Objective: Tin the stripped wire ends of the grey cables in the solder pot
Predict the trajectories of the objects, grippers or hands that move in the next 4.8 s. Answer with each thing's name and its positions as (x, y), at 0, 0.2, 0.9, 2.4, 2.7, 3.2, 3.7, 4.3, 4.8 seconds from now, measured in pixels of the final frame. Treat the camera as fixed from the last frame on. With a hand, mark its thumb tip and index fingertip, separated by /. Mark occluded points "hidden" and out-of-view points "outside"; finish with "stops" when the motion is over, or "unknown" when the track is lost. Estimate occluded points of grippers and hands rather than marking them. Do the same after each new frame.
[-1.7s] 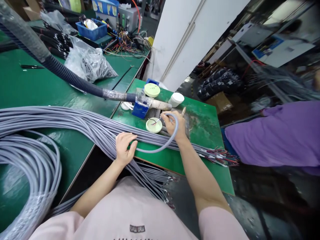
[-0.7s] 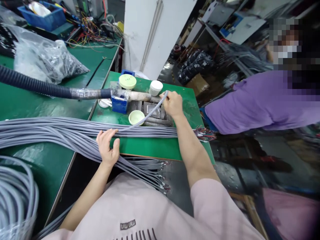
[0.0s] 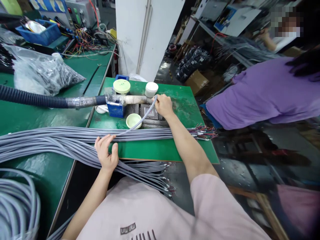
grey cable with stripped wire ends: (147, 115) (159, 127) (158, 187) (154, 182) (155, 182) (169, 190) (172, 189) (166, 181) (165, 181)
left hand: (115, 144)/(114, 137) (115, 144)/(114, 138) (141, 159)/(144, 159) (142, 154)/(139, 163) (145, 155)/(141, 164) (158, 159)/(151, 163) (162, 157)/(155, 161) (159, 153)/(153, 159) (158, 154)/(153, 159)
right hand: (153, 98)/(152, 101) (157, 103)/(154, 105) (152, 179)/(149, 178) (154, 170)/(148, 171) (150, 170)/(147, 169) (161, 174)/(160, 179) (162, 164)/(159, 172) (159, 160)/(154, 168) (159, 161)/(153, 169)

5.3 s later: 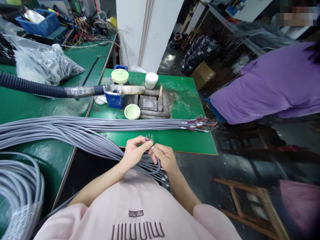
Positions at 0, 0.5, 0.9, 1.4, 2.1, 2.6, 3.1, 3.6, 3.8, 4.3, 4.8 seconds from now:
grey cable with stripped wire ends: (159, 165) (167, 169) (160, 174) hidden hidden hidden hidden hidden hidden hidden hidden
grey cable with stripped wire ends: hidden hidden hidden (171, 139) (157, 155) (154, 161) (154, 162) (152, 158) (153, 164) (153, 161) (155, 142)
left hand: (153, 142)/(149, 147) (155, 144)/(155, 143) (149, 130)/(149, 129) (152, 146)/(151, 144) (150, 140)/(150, 135) (144, 134)/(141, 131) (143, 131)/(142, 133) (142, 130)/(141, 132) (140, 129)/(138, 133) (142, 130)/(140, 132) (127, 131)/(125, 123)
right hand: (154, 148)/(149, 155) (168, 151)/(163, 158) (164, 168)/(164, 176) (201, 134)/(194, 126) (153, 136)/(149, 144) (145, 139)/(143, 147) (147, 139)/(145, 147) (147, 140)/(144, 140) (147, 141)/(140, 132) (146, 137)/(139, 130) (143, 120)/(138, 116)

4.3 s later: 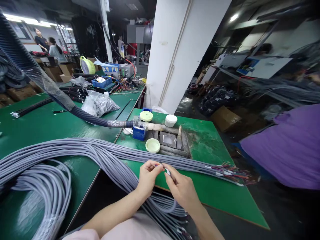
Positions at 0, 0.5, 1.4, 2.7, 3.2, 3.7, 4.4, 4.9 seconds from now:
grey cable with stripped wire ends: (174, 203) (175, 181) (170, 172) (168, 169) (173, 167) (175, 164) (177, 163) (172, 178)
left hand: (164, 165)/(161, 167) (150, 163)/(148, 155) (146, 160)/(147, 156) (142, 160)/(144, 158) (142, 160)/(145, 159) (143, 161)/(146, 159) (143, 160)/(146, 159) (157, 152)/(156, 149)
right hand: (167, 173)/(160, 164) (164, 155)/(159, 151) (155, 148)/(151, 145) (154, 147)/(151, 146) (161, 143)/(159, 141) (173, 142)/(170, 139) (173, 141)/(170, 138) (160, 150)/(159, 143)

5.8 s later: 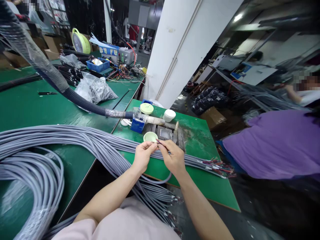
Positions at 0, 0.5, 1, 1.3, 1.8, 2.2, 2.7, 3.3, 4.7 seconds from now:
grey cable with stripped wire ends: (169, 177) (168, 163) (166, 164) (174, 158) (174, 153) (178, 155) (184, 186) (178, 195) (168, 186)
left hand: (158, 144)/(156, 147) (143, 153)/(145, 153) (143, 156)/(145, 155) (143, 156)/(144, 155) (144, 156)/(145, 156) (142, 169)/(146, 167) (115, 237)/(132, 223) (171, 166)/(169, 167) (164, 164)/(165, 166)
right hand: (160, 145)/(155, 143) (155, 134)/(155, 139) (151, 136)/(151, 138) (162, 133)/(162, 136) (170, 134)/(169, 136) (171, 134)/(171, 137) (180, 161)/(181, 167) (170, 169)/(170, 174) (169, 162)/(164, 162)

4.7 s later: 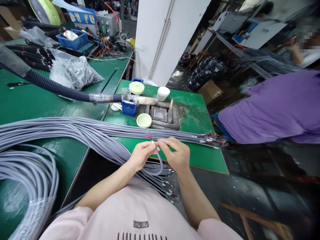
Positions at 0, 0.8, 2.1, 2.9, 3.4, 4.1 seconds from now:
grey cable with stripped wire ends: (162, 164) (151, 164) (146, 130) (153, 118) (152, 116) (155, 163)
left hand: (156, 144)/(158, 146) (142, 138)/(148, 141) (132, 138)/(134, 134) (130, 136)/(132, 132) (131, 136)/(133, 132) (138, 136)/(147, 141)
right hand: (161, 141)/(156, 142) (148, 147)/(140, 145) (137, 114)/(139, 116) (162, 103)/(162, 105) (161, 105)/(160, 105) (155, 148)/(147, 150)

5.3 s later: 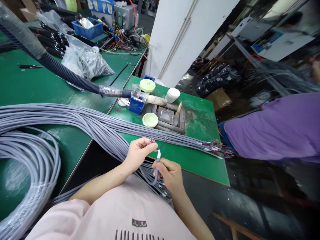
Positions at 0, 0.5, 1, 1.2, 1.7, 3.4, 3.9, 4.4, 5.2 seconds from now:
grey cable with stripped wire ends: (157, 175) (156, 174) (158, 178) (163, 186) (160, 191) hidden hidden hidden hidden
grey cable with stripped wire ends: hidden hidden hidden hidden hidden (172, 157) (175, 167) (181, 182) (179, 179)
left hand: (158, 144)/(154, 148) (159, 142)/(154, 147) (161, 150)/(160, 152) (176, 169)/(168, 169) (161, 146)/(161, 142) (161, 157)/(159, 156) unknown
right hand: (156, 162)/(152, 170) (156, 160)/(152, 168) (157, 163)/(153, 172) (162, 179)/(159, 186) (165, 188)/(166, 198) (187, 153)/(179, 151) unknown

